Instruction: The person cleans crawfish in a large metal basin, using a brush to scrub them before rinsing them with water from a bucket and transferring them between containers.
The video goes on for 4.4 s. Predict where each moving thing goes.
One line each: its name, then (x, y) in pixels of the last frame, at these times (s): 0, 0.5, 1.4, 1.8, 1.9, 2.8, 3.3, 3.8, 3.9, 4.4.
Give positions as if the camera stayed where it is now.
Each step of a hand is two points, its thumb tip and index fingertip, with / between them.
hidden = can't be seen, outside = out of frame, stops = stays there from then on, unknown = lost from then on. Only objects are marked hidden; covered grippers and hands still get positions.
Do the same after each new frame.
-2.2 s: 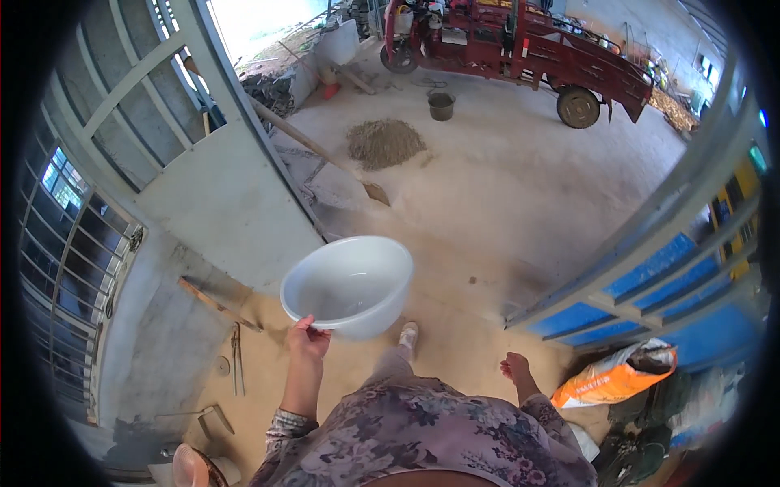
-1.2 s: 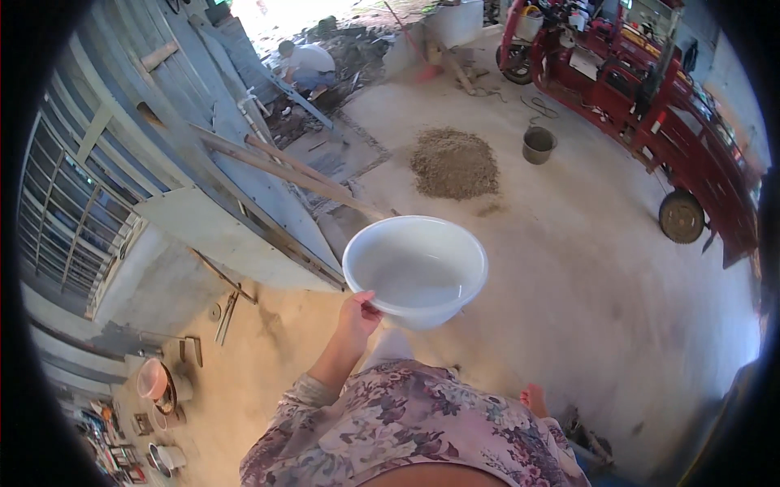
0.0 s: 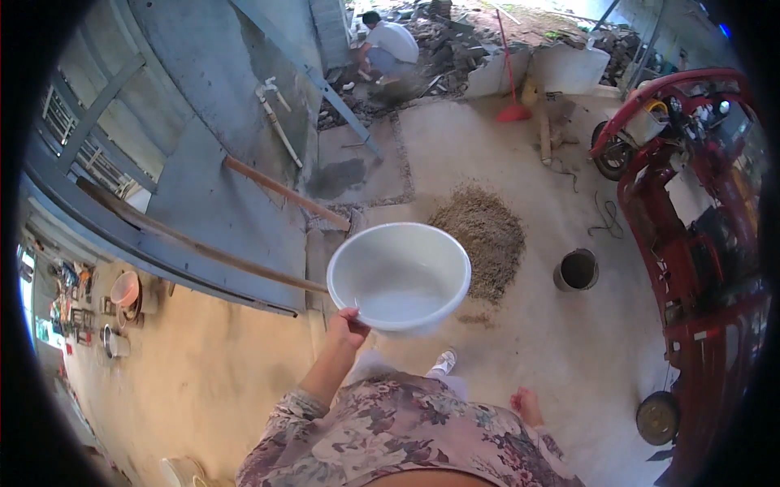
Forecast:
white plastic basin: (399, 278) (337, 244) (318, 153) (307, 142) (307, 140) (302, 136) (304, 134) (303, 126) (299, 130) (308, 132)
left hand: (353, 310)/(356, 303) (307, 294)/(308, 290) (305, 188)/(304, 189) (299, 167)/(298, 168) (300, 161)/(299, 164) (305, 155)/(302, 159) (309, 151)/(305, 156) (307, 147)/(302, 151) (306, 148)/(302, 152) (311, 154)/(306, 156)
right hand: (518, 390)/(517, 388) (519, 331)/(516, 328) (436, 161)/(433, 161) (374, 129)/(371, 131) (361, 122)/(359, 124) (268, 90)/(268, 86) stops

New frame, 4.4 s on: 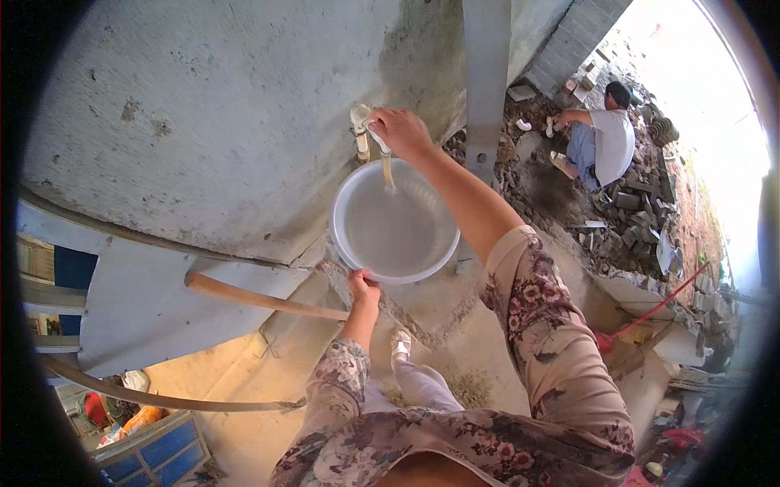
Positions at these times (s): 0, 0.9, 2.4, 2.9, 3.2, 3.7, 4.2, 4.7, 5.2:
white plastic basin: (396, 222) (385, 268) (500, 338) (426, 312) (397, 309) (380, 252) (386, 223) (389, 219) (397, 226)
left hand: (365, 271)/(359, 262) (329, 316)/(331, 298) (530, 313)/(527, 312) (380, 312)/(377, 314) (350, 338)/(347, 333) (375, 293)/(375, 294) (381, 273)/(377, 271) (368, 272)/(365, 268) (353, 269)/(349, 264)
right hand: (373, 125)/(376, 121) (436, 264)/(455, 229) (482, 370)/(480, 369) (471, 337)/(483, 326) (452, 296)/(464, 279) (357, 123)/(370, 101) (359, 110)/(359, 111) (401, 196)/(406, 175) (453, 253)/(459, 248)

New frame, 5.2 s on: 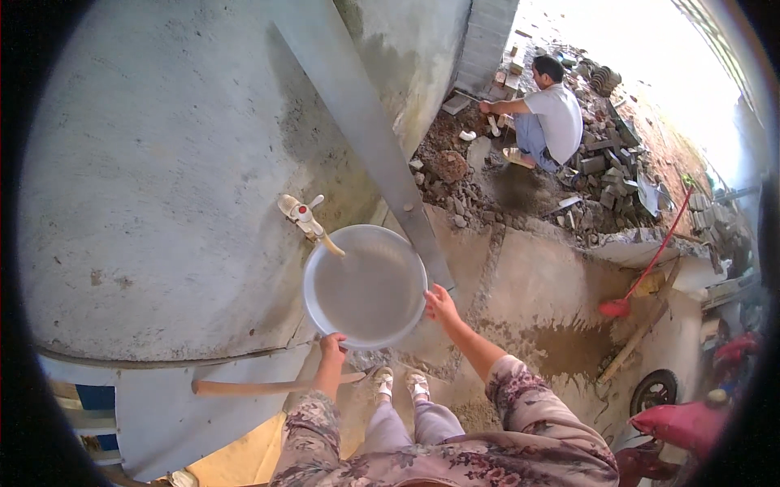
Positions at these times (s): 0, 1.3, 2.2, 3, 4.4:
left hand: (341, 337)/(336, 332) (320, 327)/(316, 323) (323, 334)/(317, 328) (330, 334)/(320, 327) (338, 342)/(339, 339)
right hand: (424, 295)/(430, 287) (403, 319)/(403, 318) (404, 311)/(403, 309) (411, 313)/(409, 310) (413, 313)/(410, 309)

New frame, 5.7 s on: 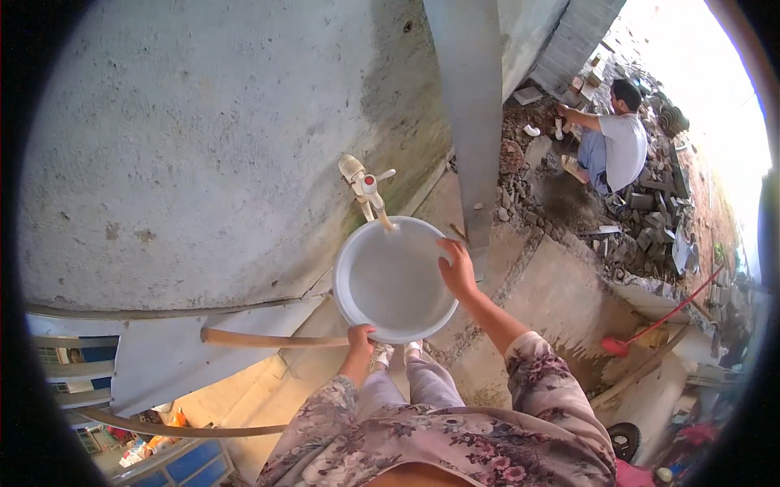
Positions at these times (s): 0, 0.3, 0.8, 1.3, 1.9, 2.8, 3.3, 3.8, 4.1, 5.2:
white plastic basin: (396, 279) (399, 280) (398, 278) (398, 273) (404, 271) (398, 278) (393, 283) (394, 281) (399, 280) (395, 301)
left hand: (372, 327)/(369, 324) (374, 328)/(370, 323) (374, 325)/(368, 319) (377, 320)/(372, 314) (379, 318)/(374, 311) (368, 325)/(364, 318) (365, 331)/(360, 327) (364, 331)/(360, 322) (368, 328)/(365, 319) (354, 339)/(350, 329)
right hand: (445, 260)/(442, 243) (423, 200)/(422, 188) (388, 177)/(383, 158) (385, 194)/(375, 162) (382, 202)/(380, 160) (416, 219)/(422, 219) (410, 217)/(414, 224) (419, 156)/(404, 151) (399, 158)/(381, 148) (427, 248)/(430, 250)

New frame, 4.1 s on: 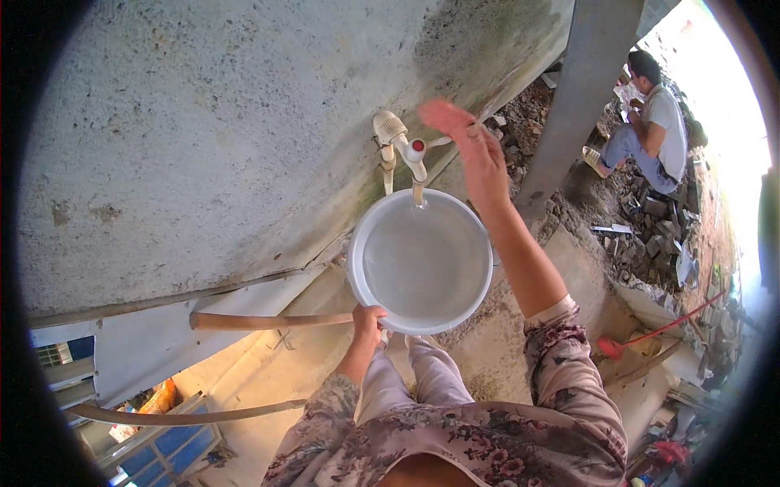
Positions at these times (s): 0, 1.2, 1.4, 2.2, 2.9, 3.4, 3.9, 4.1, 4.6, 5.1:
white plastic basin: (420, 261) (413, 282) (402, 294) (350, 368) (305, 404) (293, 428) (297, 420) stops
left hand: (382, 311)/(378, 301) (363, 321)/(358, 309) (351, 331)/(346, 318) (292, 401)/(297, 390) (280, 439)/(278, 422) (278, 461)/(276, 445) (275, 453)/(273, 436) (273, 452)/(271, 434) (273, 451)/(270, 433) (277, 455)/(275, 438)
right hand: (469, 124)/(441, 108) (454, 228)/(456, 230) (451, 245)/(454, 243) (409, 298)/(418, 292) (314, 353)/(313, 341) (285, 380)/(281, 370) (295, 373)/(291, 362) (303, 371)/(299, 362) (308, 374)/(303, 361) (301, 380)/(297, 368)

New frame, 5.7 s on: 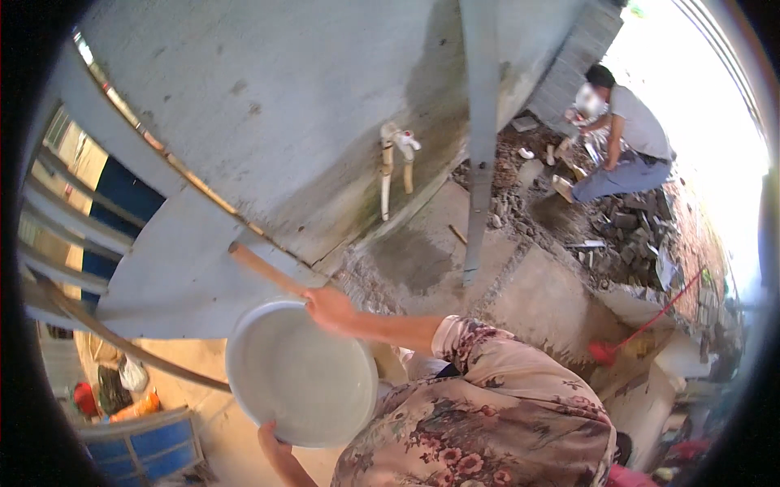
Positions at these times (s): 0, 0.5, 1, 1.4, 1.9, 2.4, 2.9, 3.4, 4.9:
white plastic basin: (301, 374) (302, 394) (307, 468) outside outside outside (153, 451) (100, 381) (83, 201)
left hand: (273, 421)/(272, 410) (284, 441)/(280, 433) outside outside outside outside (148, 470)/(146, 465) (94, 398)/(95, 393) (75, 219)/(77, 216)
right hand: (312, 303)/(309, 298) (305, 331)/(298, 320) (297, 428)/(280, 410) (300, 479)/(287, 463) (253, 479)/(249, 466) (201, 452)/(197, 442) (135, 414)/(134, 407) (92, 351)/(93, 346) (88, 181)/(90, 179)

